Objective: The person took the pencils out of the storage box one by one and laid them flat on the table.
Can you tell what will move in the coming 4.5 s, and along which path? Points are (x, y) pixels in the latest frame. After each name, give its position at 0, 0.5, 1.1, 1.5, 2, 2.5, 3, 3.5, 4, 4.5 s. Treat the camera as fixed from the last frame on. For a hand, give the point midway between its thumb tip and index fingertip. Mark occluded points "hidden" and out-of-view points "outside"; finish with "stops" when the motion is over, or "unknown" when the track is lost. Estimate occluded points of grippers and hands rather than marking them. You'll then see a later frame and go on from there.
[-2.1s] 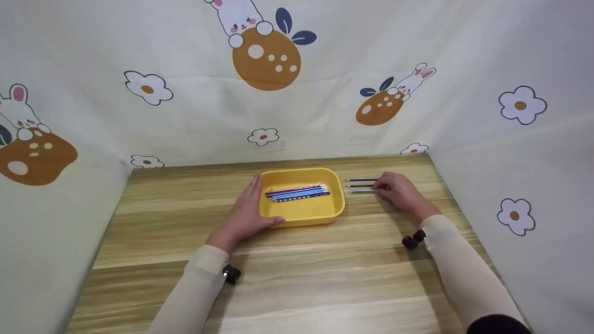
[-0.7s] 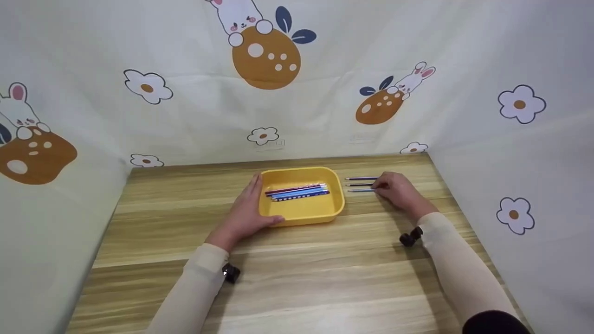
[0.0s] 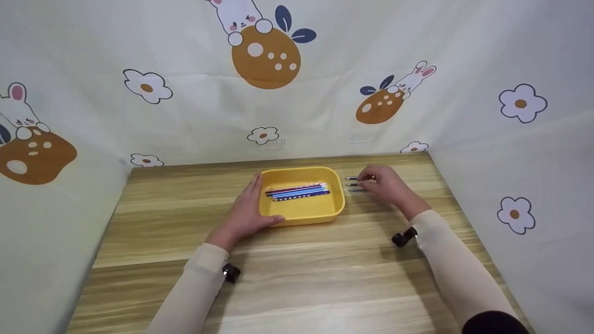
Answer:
right hand: (354, 185) (327, 188) (304, 195) (298, 197) (295, 199) (294, 201) stops

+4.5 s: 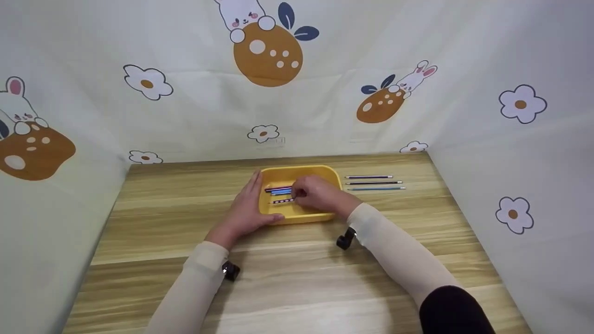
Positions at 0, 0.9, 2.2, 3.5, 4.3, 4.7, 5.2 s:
dark blue dotted pencil: (297, 199) (300, 196) (318, 192) (346, 190) (368, 190) (373, 192) (376, 192)
right hand: (291, 203) (296, 198) (314, 195) (341, 194) (361, 194) (366, 195) (371, 195)

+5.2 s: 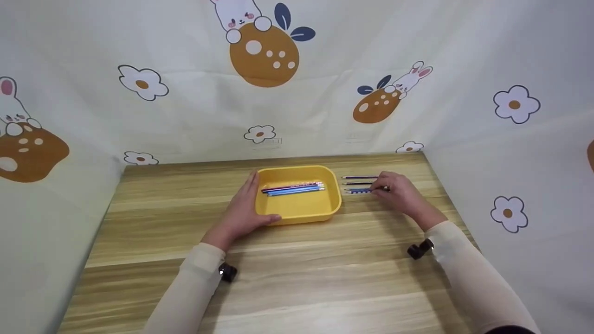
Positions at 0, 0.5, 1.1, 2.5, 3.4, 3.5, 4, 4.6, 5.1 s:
right hand: (367, 195) (369, 196) (367, 198) (367, 197) (358, 189) (354, 187) (321, 184) (294, 192) (290, 194)

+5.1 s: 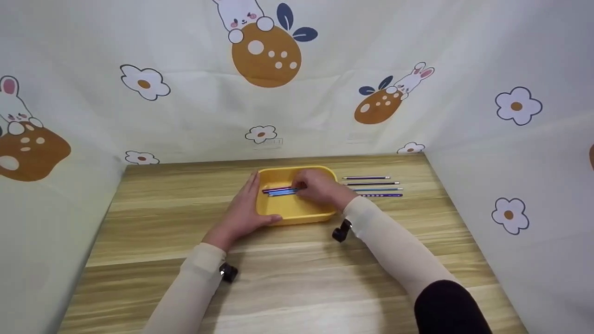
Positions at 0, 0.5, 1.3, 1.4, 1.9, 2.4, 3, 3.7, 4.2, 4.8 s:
blue and white striped pencil: (296, 193) (297, 194) (298, 194) (298, 195) (296, 196) (295, 196) (297, 194) (305, 192) (314, 188) (333, 188)
right hand: (291, 195) (290, 197) (290, 198) (290, 198) (289, 200) (288, 201) (290, 198) (298, 196) (308, 192) (327, 191)

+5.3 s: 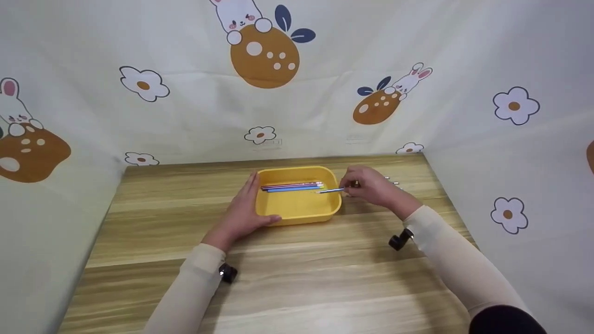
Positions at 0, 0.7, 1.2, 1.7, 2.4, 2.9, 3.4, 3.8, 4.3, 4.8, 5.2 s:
blue and white striped pencil: (345, 188) (364, 190) (371, 191) (374, 194) (374, 199) stops
right hand: (338, 194) (359, 193) (367, 194) (371, 196) (371, 201) (370, 204) (369, 204) (368, 204) (369, 204) (366, 201) (349, 192)

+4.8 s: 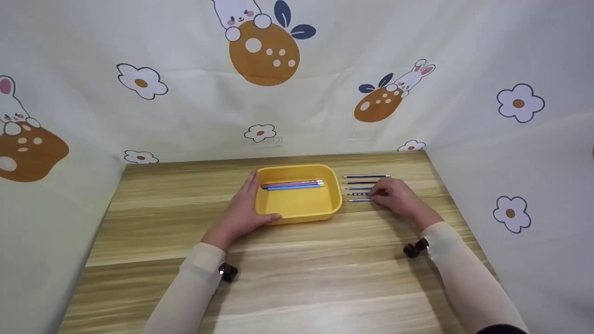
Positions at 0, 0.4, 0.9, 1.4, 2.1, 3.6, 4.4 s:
right hand: (367, 200) (350, 190) (319, 186) (299, 187) (289, 190) stops

